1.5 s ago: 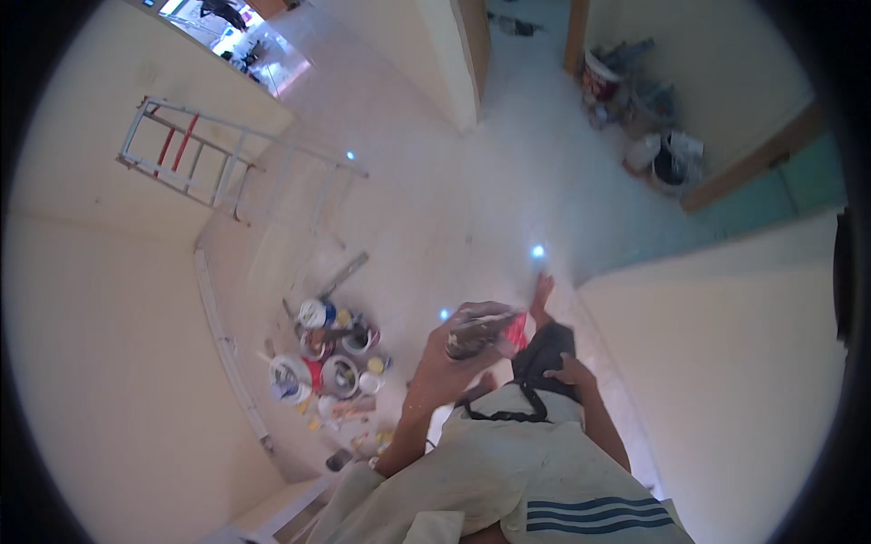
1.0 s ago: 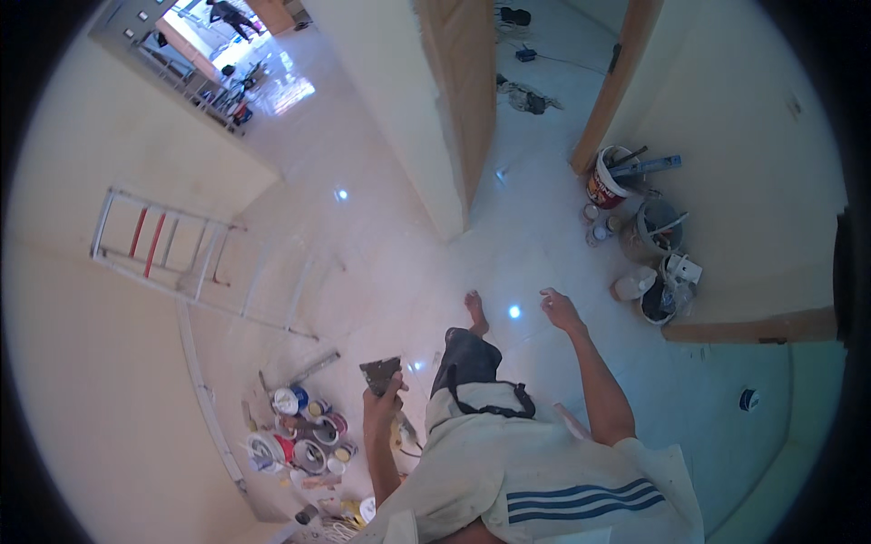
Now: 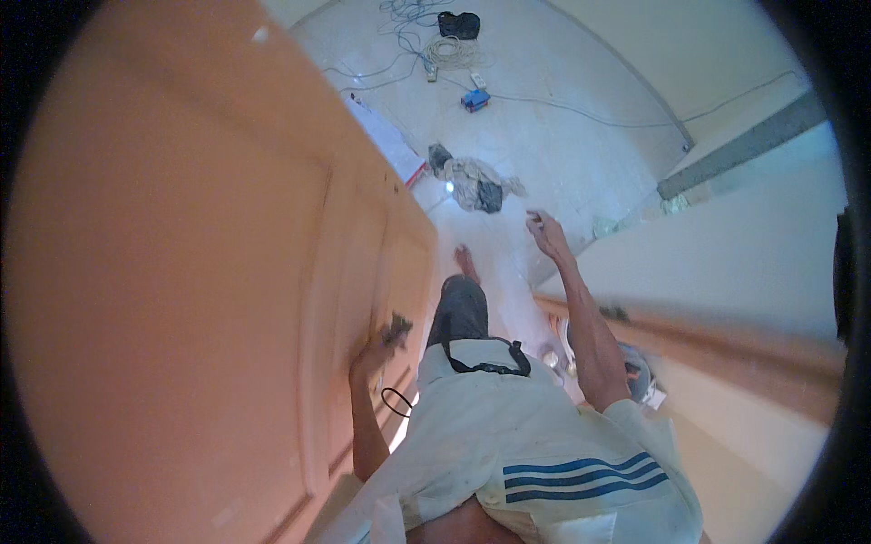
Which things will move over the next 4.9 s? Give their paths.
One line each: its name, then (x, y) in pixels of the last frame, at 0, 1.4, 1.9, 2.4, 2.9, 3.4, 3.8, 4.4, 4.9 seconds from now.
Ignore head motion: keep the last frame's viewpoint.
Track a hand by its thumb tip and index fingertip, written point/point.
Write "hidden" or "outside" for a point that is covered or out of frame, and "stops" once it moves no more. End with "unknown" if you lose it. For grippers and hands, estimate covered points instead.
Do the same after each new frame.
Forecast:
putty knife with wooden handle: (395, 333) (495, 114) (516, 99) (519, 122) (580, 220) (578, 380) (571, 472) outside outside
blue smartphone: (475, 99) (475, 99) (475, 98) (468, 67) (519, 158) (502, 415) (475, 517) outside outside
blue tea box: hidden (477, 111) (478, 104) (477, 75) (532, 164) (517, 395) (485, 502) outside outside
left hand: (406, 335)/(404, 336) (500, 119)/(481, 118) (524, 103)/(503, 106) (512, 112)/(514, 126) (567, 205)/(564, 210) (560, 390)/(557, 380) (558, 485)/(558, 472) outside outside
right hand: (527, 222)/(529, 211) (497, 113)/(473, 98) (492, 103)/(468, 91) (488, 70)/(448, 63) (535, 138)/(487, 158) (507, 369)/(476, 433) (474, 486)/(460, 527) outside outside

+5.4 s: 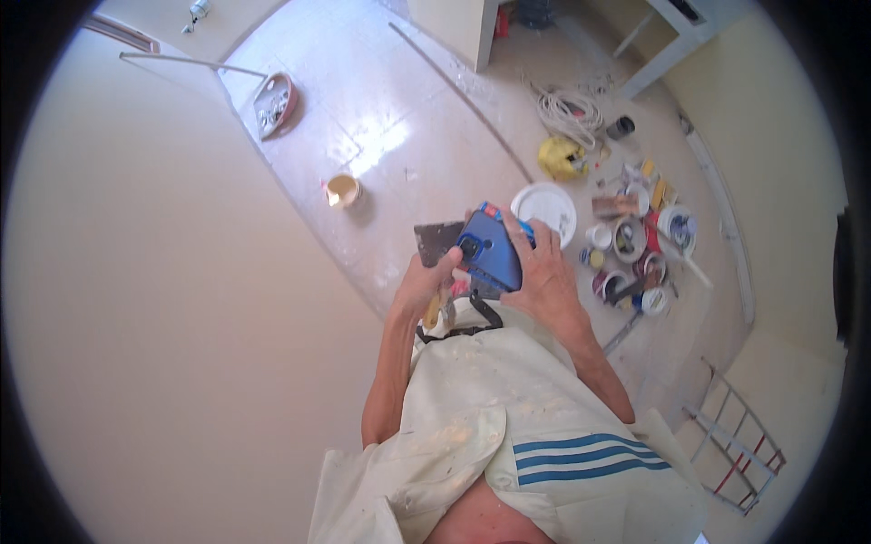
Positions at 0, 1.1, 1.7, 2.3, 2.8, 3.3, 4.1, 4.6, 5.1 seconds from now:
putty knife with wooden handle: (437, 253) outside outside outside outside outside outside outside outside
blue smartphone: (490, 250) outside outside outside outside outside outside outside outside
blue tea box: (501, 226) outside outside outside outside outside outside outside outside
left hand: (458, 248)/(452, 258) outside outside outside outside outside outside outside outside
right hand: (505, 294)/(507, 210) (545, 6)/outside outside outside outside outside outside outside (664, 4)/(680, 14)

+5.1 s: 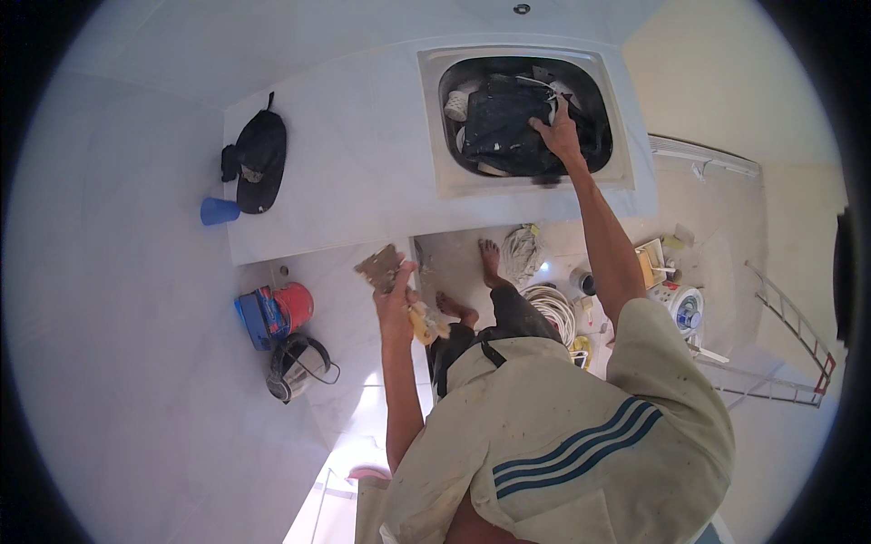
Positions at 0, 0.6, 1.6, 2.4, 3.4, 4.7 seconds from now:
putty knife with wooden handle: (391, 280) (458, 166) (405, 151) (368, 237) hidden (513, 81)
small paintbrush with blue-tipped handle: (431, 322) (485, 225) hidden hidden hidden hidden
paint-speckled black plastic bag: (514, 125) (526, 112) (450, 152) (431, 209) (408, 270) (566, 96)
black plastic bag: hidden hidden (531, 128) (525, 131) (570, 127) hidden
left hand: (408, 266)/(402, 258) (478, 144)/(474, 160) (429, 146)/(425, 143) (409, 216)/(402, 213) (365, 274)/(357, 268) (545, 79)/(529, 91)
right hand: (530, 119)/(557, 95) (501, 155)/(509, 107) (575, 112)/(575, 94) (497, 110)/(503, 95) (611, 88)/(609, 91) (556, 142)/(564, 123)

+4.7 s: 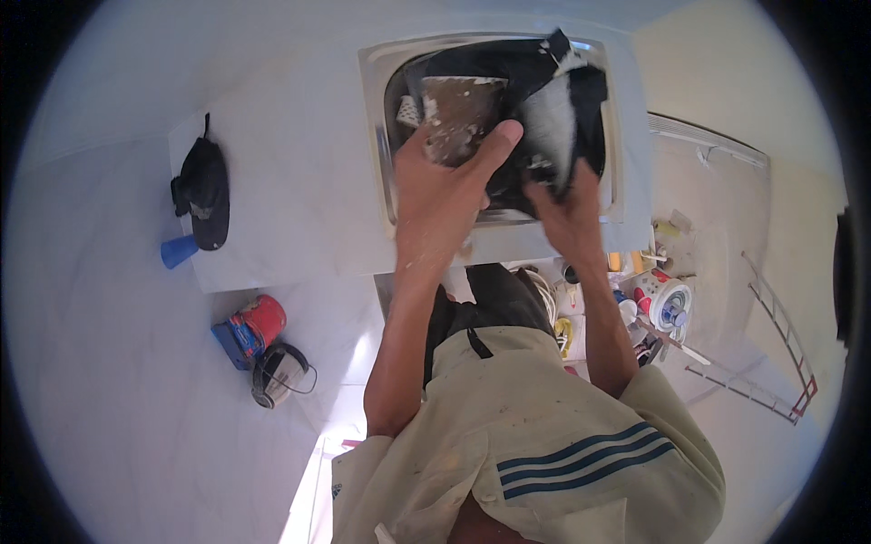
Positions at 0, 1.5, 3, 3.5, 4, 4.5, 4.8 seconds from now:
putty knife with wooden handle: (460, 125) (383, 350) (402, 366) (436, 393) (439, 404) (427, 408) (408, 403)
small paintbrush with blue-tipped handle: hidden (431, 362) (343, 68) (327, 104) (373, 269) (419, 315) (468, 264)
paint-speckled black plastic bag: (547, 120) (512, 120) stops
left hand: (508, 127)/(486, 134) (343, 339)/(363, 322) (386, 354)/(404, 350) (418, 387)/(433, 379) (420, 399)/(435, 389) (411, 401)/(426, 393) (395, 395)/(404, 388)
right hand: (526, 185)/(541, 156) (447, 368)/(440, 348) (361, 72)/(350, 76) (333, 113)/(324, 117) (378, 254)/(364, 254) (431, 312)/(422, 316) (485, 248)/(478, 240)

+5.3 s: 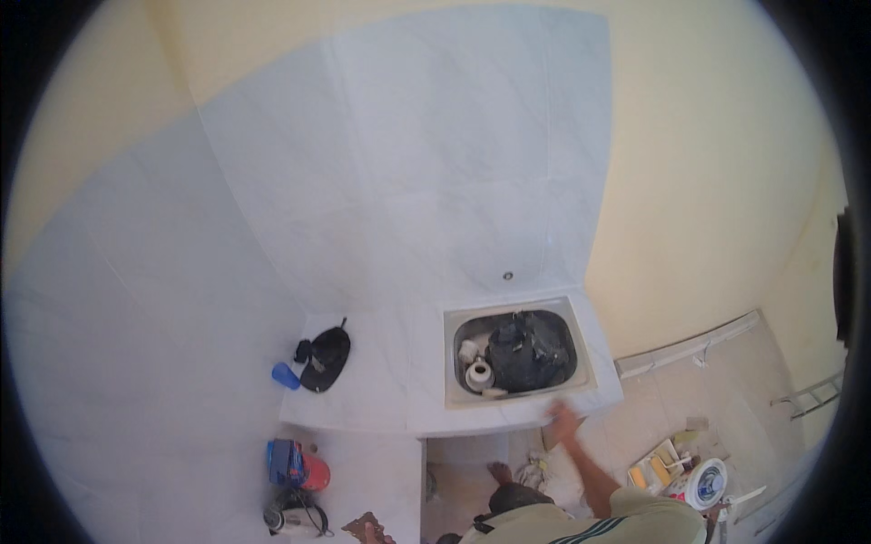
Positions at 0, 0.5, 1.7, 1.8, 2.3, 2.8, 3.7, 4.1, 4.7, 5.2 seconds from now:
putty knife with wooden handle: (365, 528) outside outside outside outside outside hidden hidden hidden hidden
small paintbrush with blue-tipped handle: (557, 413) (452, 465) outside outside outside outside hidden hidden hidden hidden
left hand: (368, 523)/(375, 525) outside outside outside outside unknown
right hand: (551, 416)/(552, 410) (453, 452)/(450, 456) outside outside outside outside unknown

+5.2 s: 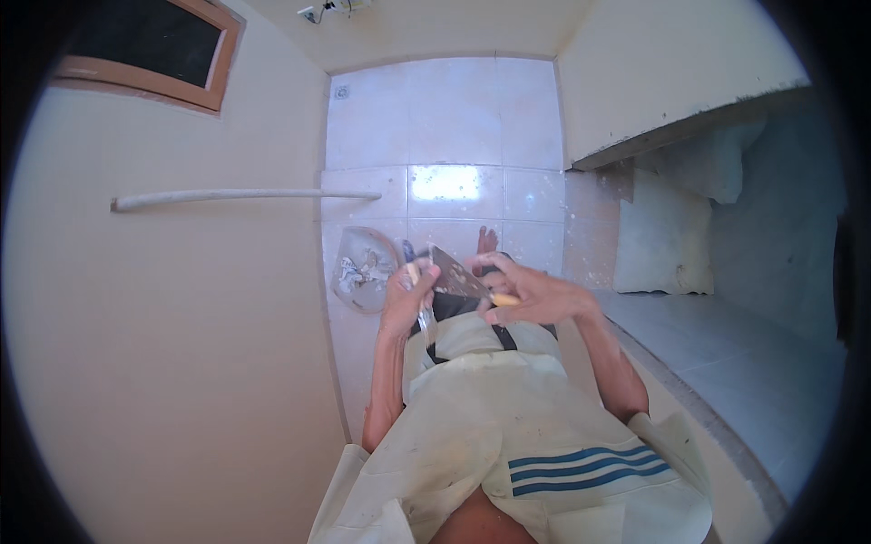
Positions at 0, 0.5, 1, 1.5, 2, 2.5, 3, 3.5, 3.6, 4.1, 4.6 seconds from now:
putty knife with wooden handle: (465, 283) (509, 121) (544, 108) (530, 126) (540, 113) (536, 90) (533, 68) (551, 72) (549, 71) (526, 94) (533, 90)
small paintbrush with blue-tipped handle: (418, 288) (461, 111) (416, 91) (411, 128) (421, 107) (421, 111) (420, 112) (417, 112) (418, 113) (456, 119) (468, 108)
left hand: (435, 267)/(435, 264) (477, 111)/(475, 117) (427, 95)/(424, 100) (421, 128)/(410, 132) (426, 109)/(423, 112) (428, 119)/(421, 116) (427, 121)/(419, 117) (426, 122)/(417, 117) (426, 123)/(418, 118) (454, 127)/(454, 119) (484, 98)/(486, 91)
right hand: (497, 313)/(476, 266) (499, 121)/(493, 109) (541, 104)/(539, 96) (538, 129)/(534, 112) (545, 116)/(545, 106) (537, 99)/(537, 90) (533, 80)/(534, 75) (545, 73)/(547, 71) (545, 70)/(548, 72) (530, 99)/(525, 83) (525, 97)/(531, 91)

